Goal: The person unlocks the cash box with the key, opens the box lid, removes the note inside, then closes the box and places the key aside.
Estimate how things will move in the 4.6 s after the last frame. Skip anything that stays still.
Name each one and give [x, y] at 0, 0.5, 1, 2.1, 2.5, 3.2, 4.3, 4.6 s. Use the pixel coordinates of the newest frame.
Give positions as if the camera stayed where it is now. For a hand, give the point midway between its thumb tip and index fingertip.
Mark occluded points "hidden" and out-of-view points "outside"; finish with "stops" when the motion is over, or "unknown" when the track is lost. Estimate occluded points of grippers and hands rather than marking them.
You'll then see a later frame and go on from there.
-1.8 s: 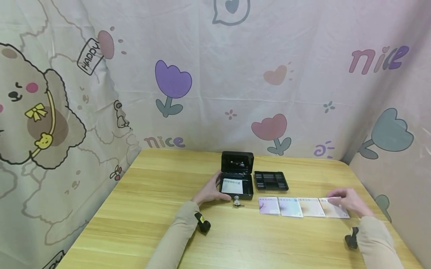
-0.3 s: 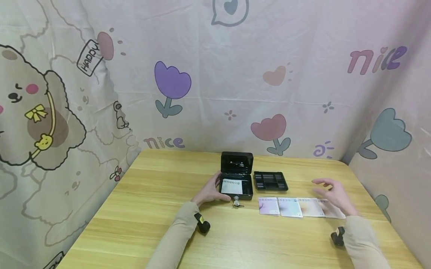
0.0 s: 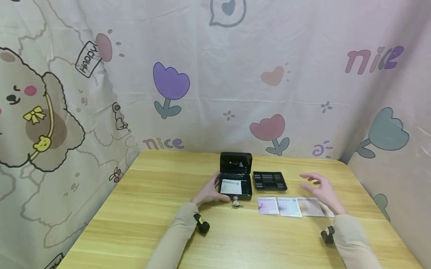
right hand: [299, 181] [270, 183] [245, 183] [225, 183] stops

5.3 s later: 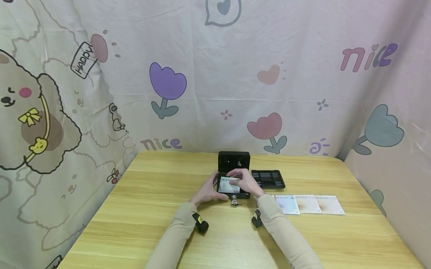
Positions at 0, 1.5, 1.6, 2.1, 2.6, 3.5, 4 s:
pale green banknote: [229, 185] [237, 182] [239, 184] [246, 196] [257, 207] [270, 220] [271, 223]
right hand: [224, 181] [234, 176] [234, 178] [242, 190] [253, 201] [268, 214] [269, 218]

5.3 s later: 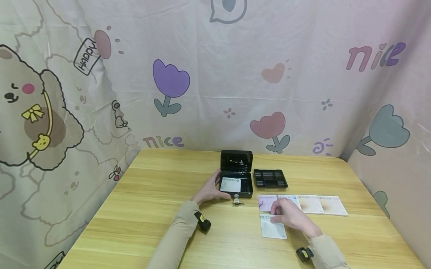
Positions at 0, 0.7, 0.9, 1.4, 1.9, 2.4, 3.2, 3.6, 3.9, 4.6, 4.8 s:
right hand: [269, 221] [268, 222] [269, 222] [268, 222] [261, 207] [244, 189] [225, 182] stops

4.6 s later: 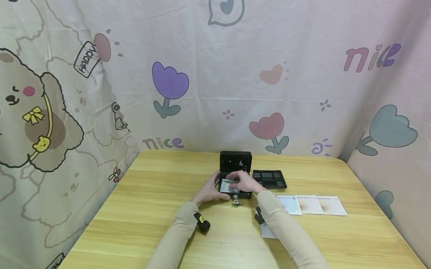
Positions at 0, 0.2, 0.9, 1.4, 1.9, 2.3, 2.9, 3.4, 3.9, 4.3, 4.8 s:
pale green banknote: [229, 186] [229, 186] [229, 186] [230, 185] [231, 184] [233, 182] [242, 188] [261, 199] [282, 210] [292, 214] [298, 219]
right hand: [223, 184] [223, 184] [223, 183] [223, 180] [223, 178] [226, 172] [234, 177] [252, 188] [272, 200] [281, 205] [286, 210]

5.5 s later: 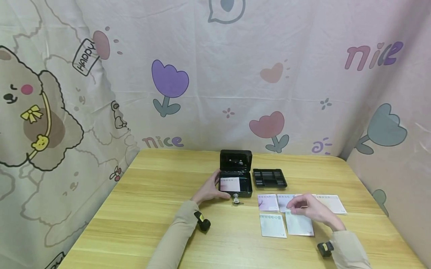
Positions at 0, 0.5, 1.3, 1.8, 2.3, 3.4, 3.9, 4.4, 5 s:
right hand: [286, 213] [286, 215] [286, 216] [285, 216] [283, 207] [224, 179] [222, 183] stops

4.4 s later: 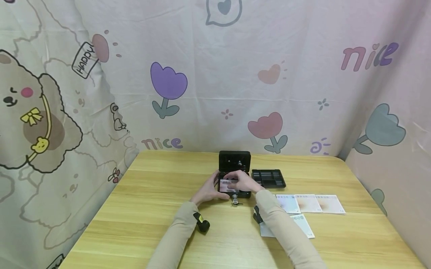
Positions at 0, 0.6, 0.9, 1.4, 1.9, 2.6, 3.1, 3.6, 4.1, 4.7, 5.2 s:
pink banknote: [228, 186] [228, 186] [229, 185] [230, 184] [231, 184] [234, 182] [239, 181] [263, 194] [291, 205] [313, 212] [324, 218]
right hand: [221, 184] [222, 184] [222, 183] [222, 178] [225, 176] [228, 174] [235, 172] [256, 184] [282, 195] [305, 202] [314, 209]

